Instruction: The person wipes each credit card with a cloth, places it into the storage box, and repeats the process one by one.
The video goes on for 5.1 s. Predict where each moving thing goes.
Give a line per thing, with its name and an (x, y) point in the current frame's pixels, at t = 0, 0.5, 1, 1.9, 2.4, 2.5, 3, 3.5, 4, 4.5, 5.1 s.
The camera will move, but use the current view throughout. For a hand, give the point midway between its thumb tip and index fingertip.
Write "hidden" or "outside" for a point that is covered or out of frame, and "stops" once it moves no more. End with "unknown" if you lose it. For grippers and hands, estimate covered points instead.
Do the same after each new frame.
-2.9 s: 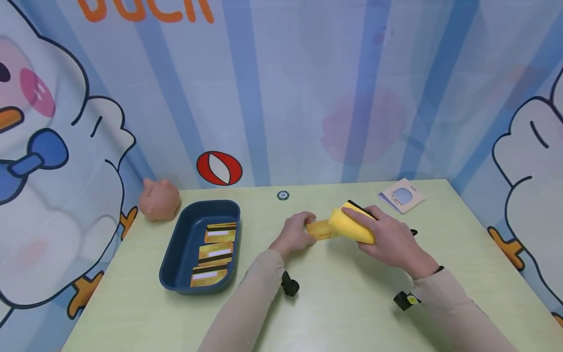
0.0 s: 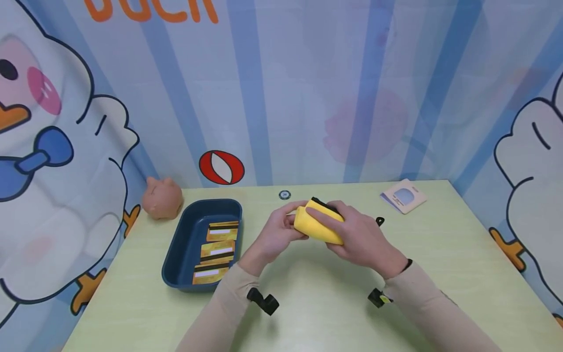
yellow cloth with black trim: (319, 223) (323, 222) (328, 219) (339, 219) (340, 219) (340, 220) (338, 219) (334, 218) (325, 219) (314, 224) (314, 222)
left hand: (307, 213) (299, 209) (293, 207) (287, 209) (290, 216) (291, 218) (295, 222) (300, 223) (299, 218) stops
right hand: (314, 222) (319, 222) (323, 221) (331, 220) (330, 219) (330, 219) (328, 218) (325, 218) (315, 219) (305, 225) (306, 223)

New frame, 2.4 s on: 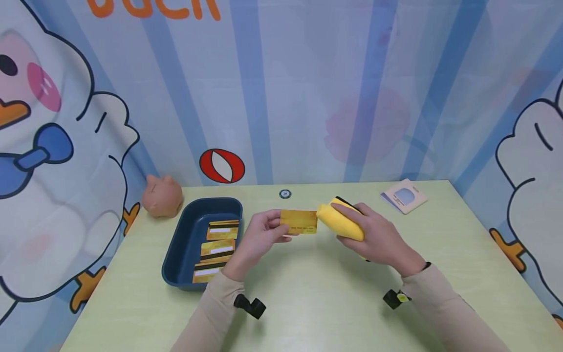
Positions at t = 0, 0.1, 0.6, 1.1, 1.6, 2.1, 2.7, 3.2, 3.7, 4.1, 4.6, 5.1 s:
gold credit card: (299, 222) (300, 222) (306, 224) (306, 221) (304, 224) hidden hidden (299, 219) (298, 219) (296, 218) (280, 215) (237, 217)
yellow cloth with black trim: (340, 219) (341, 219) (339, 219) (335, 218) (326, 218) (314, 223) (315, 221) (322, 219) (328, 217) (334, 217) (349, 221) (354, 223)
left hand: (291, 215) (292, 217) (295, 221) (300, 222) (300, 217) (304, 217) (302, 216) (297, 212) (291, 210) (287, 211) (273, 210) (233, 208)
right hand: (331, 219) (330, 219) (329, 218) (326, 218) (316, 219) (306, 224) (307, 222) (314, 219) (319, 219) (324, 218) (339, 221) (344, 223)

